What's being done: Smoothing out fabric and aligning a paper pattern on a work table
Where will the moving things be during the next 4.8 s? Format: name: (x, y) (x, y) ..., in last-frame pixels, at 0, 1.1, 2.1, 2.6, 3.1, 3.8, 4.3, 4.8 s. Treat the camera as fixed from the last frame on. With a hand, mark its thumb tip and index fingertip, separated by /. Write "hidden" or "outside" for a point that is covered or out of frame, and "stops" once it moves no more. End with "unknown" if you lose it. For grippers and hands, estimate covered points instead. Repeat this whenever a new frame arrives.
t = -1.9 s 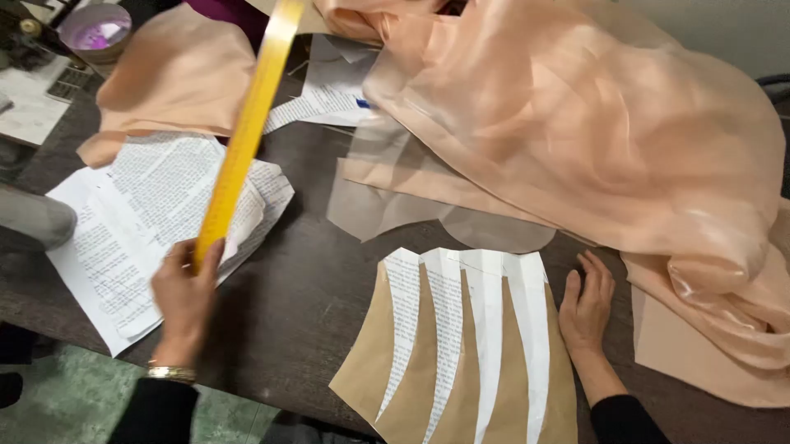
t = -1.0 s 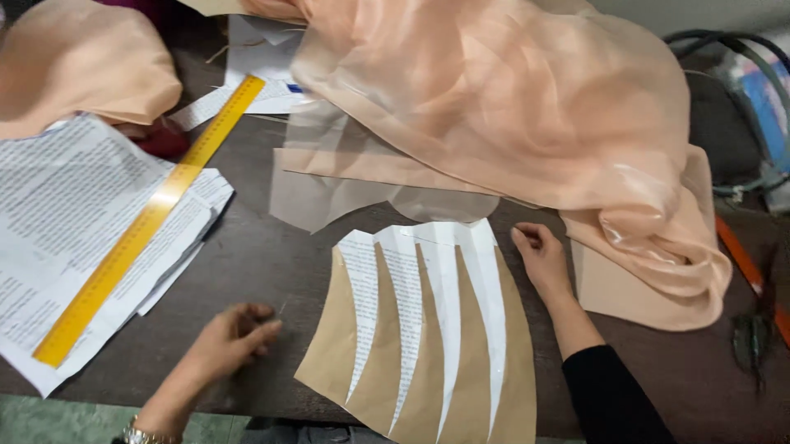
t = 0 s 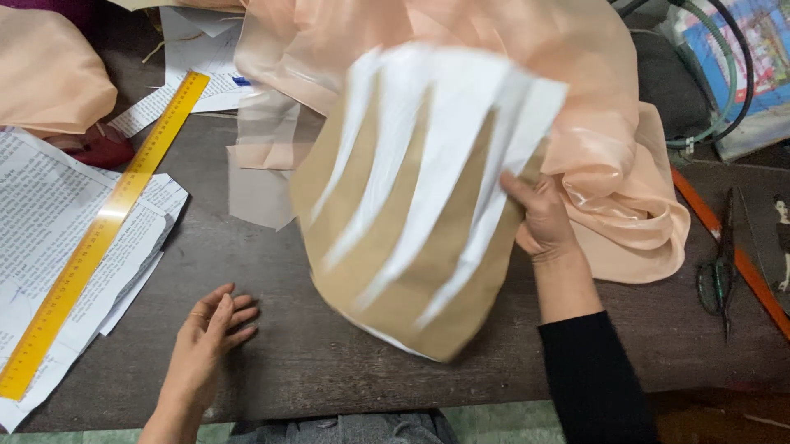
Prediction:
brown and white paper pattern: (413, 203) (332, 214) (132, 236) (175, 235) (232, 234) (425, 211) stops
large sheer peach fabric: (543, 55) (543, 55) (543, 55) (543, 55) (455, 65) (555, 83) (539, 122) (513, 95)
left hand: (227, 299)/(232, 286) (253, 243)/(252, 230) (31, 236)/(26, 232) unknown
right hand: (501, 179)/(493, 165) (425, 238)/(420, 225) (408, 218)/(395, 211) (550, 224)/(546, 219) (562, 252)/(567, 247) (621, 202)/(621, 194) (633, 77)/(606, 81) (646, 105)/(647, 115)

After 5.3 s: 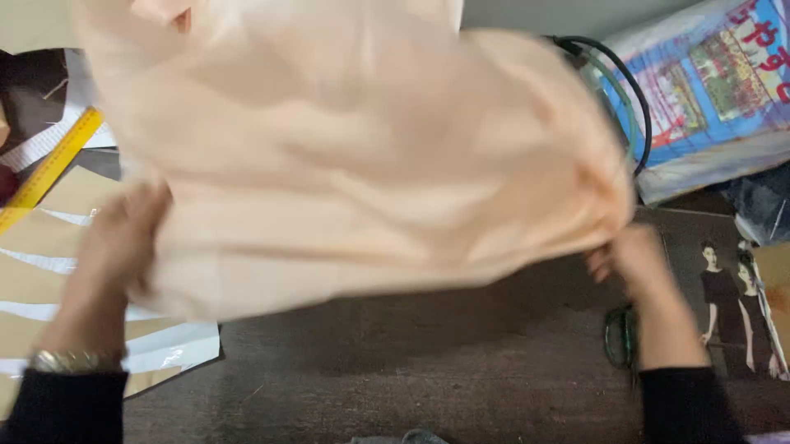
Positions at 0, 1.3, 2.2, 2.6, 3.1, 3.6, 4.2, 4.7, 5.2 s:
large sheer peach fabric: (358, 160) (414, 141) (374, 206) (372, 198) (366, 190) (378, 199) (384, 196) (385, 185) (386, 185)
left hand: (152, 178)/(153, 217) (154, 228)/(154, 231) (222, 342)/(191, 342) (262, 214)/(246, 183) (240, 69)/(236, 75) (306, 185)/(288, 191) (363, 188)/(345, 185) (298, 138)/(294, 136) (327, 130)/(337, 114)
right hand: (600, 213)/(589, 249) outside (460, 156)/(455, 141) (414, 224)/(424, 186) (468, 91)/(457, 92) (424, 134)/(418, 119) (436, 161)/(437, 147) (436, 204)/(441, 200) (450, 185)/(454, 179)

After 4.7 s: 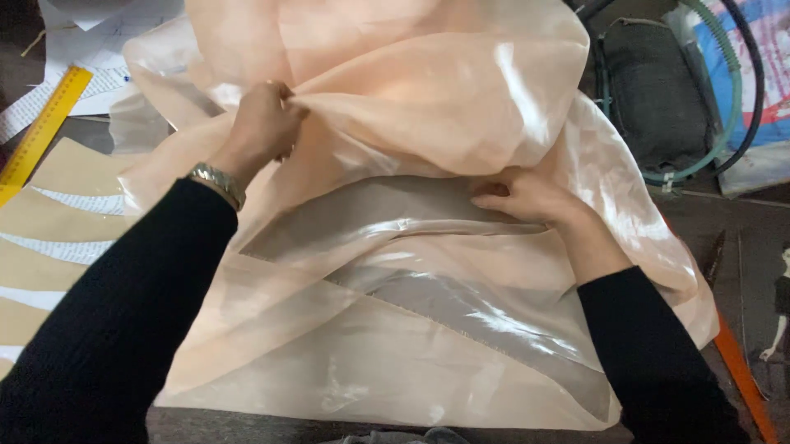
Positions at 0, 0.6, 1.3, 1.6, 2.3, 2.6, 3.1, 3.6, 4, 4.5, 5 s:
large sheer peach fabric: (407, 173) (409, 176) (394, 192) (401, 212) (394, 224) (390, 226) (390, 232) (397, 234) (384, 217) (398, 217) (396, 211)
left hand: (302, 110)/(298, 107) (334, 108)/(346, 88) (290, 207)/(283, 200) (332, 272)/(331, 250) (396, 347)/(424, 309) (408, 344)/(413, 324) (347, 313)/(352, 302) outside (226, 264)/(204, 262) (205, 302)/(182, 284) (247, 362)/(253, 329)
right hand: (469, 200)/(475, 191) (486, 167)/(491, 158) (543, 224)/(546, 213) (497, 346)/(500, 331) (503, 377)/(505, 370) (517, 339)/(513, 335) outside/(457, 385) outside (597, 267)/(609, 268) (598, 303)/(590, 295) (605, 351)/(574, 339)

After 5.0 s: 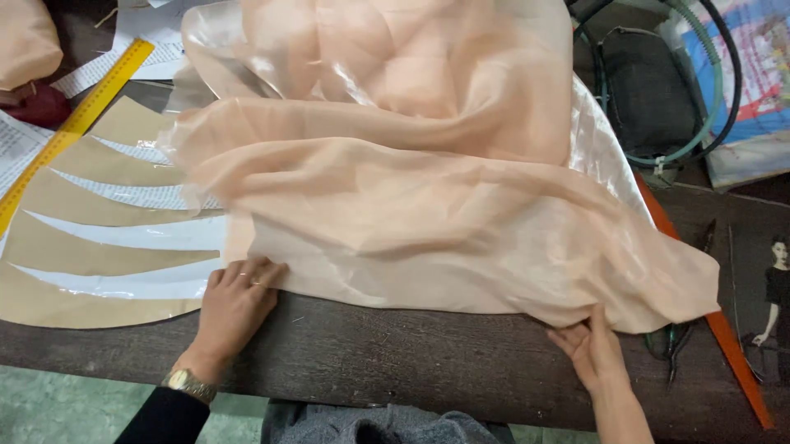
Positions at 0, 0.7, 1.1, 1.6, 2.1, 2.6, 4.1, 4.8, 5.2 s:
brown and white paper pattern: (123, 220) (123, 220) (123, 220) (123, 220) (123, 220) (123, 220) (106, 224) hidden hidden
large sheer peach fabric: (413, 166) (421, 77) (409, 124) (403, 152) (386, 173) (374, 153) (359, 111) (332, 135) (340, 159)
left hand: (272, 292)/(280, 262) (75, 22)/(41, 20) (133, 206)/(169, 185) (196, 301)/(213, 295) (226, 187)/(232, 172) (204, 27)/(208, 28) (36, 156)/(31, 156) unknown
right hand: (599, 303)/(571, 300) outside (672, 252)/(695, 252) (587, 318)/(616, 337) (582, 211)/(593, 220) (514, 49)/(517, 40) (355, 134)/(354, 143) (341, 155)/(341, 164) (407, 169)/(406, 175)

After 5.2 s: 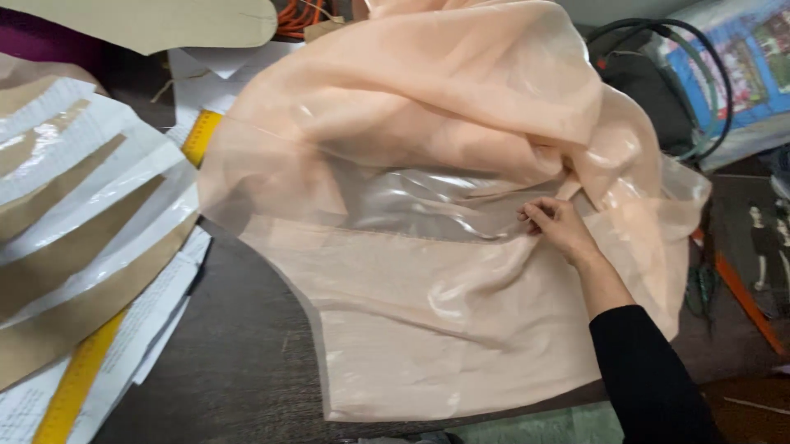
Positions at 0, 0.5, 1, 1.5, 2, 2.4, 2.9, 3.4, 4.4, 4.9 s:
large sheer peach fabric: (451, 203) (459, 196) (467, 167) (478, 156) (484, 163) (480, 168) (465, 171) (453, 166) (473, 192) (487, 169)
right hand: (527, 205)/(521, 210) (521, 201)/(510, 201) (515, 184)/(512, 171) (515, 189)/(515, 175) (514, 191)/(513, 175) (516, 190)/(514, 182) (513, 178)/(518, 162) (513, 152)/(516, 135) (584, 223)/(585, 206) (606, 123)/(611, 120)

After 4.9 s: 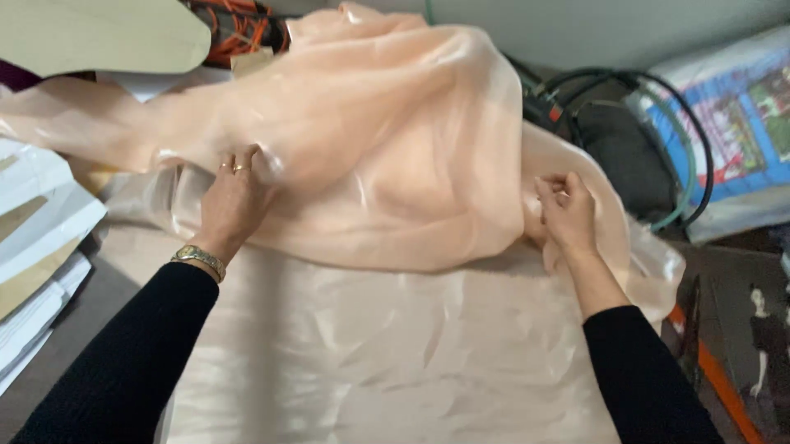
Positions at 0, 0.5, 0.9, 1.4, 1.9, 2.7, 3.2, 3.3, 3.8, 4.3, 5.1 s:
brown and white paper pattern: (35, 228) (35, 228) (35, 228) (35, 228) outside (179, 274) (331, 287) (327, 322) (144, 318) (116, 299) (64, 263)
large sheer peach fabric: (389, 222) (374, 205) (375, 207) (384, 223) (380, 223) (354, 236) (354, 236) (354, 236) (354, 236) (401, 238) (386, 238)
left hand: (280, 191)/(256, 148) (251, 104)/(243, 102) (262, 126)/(261, 126) (259, 237)/(272, 229) (69, 258)/(36, 230) unknown
right hand: (537, 183)/(547, 179) (500, 84)/(503, 89) (471, 126)/(469, 113) (487, 258)/(485, 257) (485, 272)/(483, 273) (331, 302)/(331, 305) (376, 298)/(343, 302) (433, 308)/(393, 309) (451, 314)/(441, 312) (504, 286)/(504, 273) (553, 299)/(560, 291)

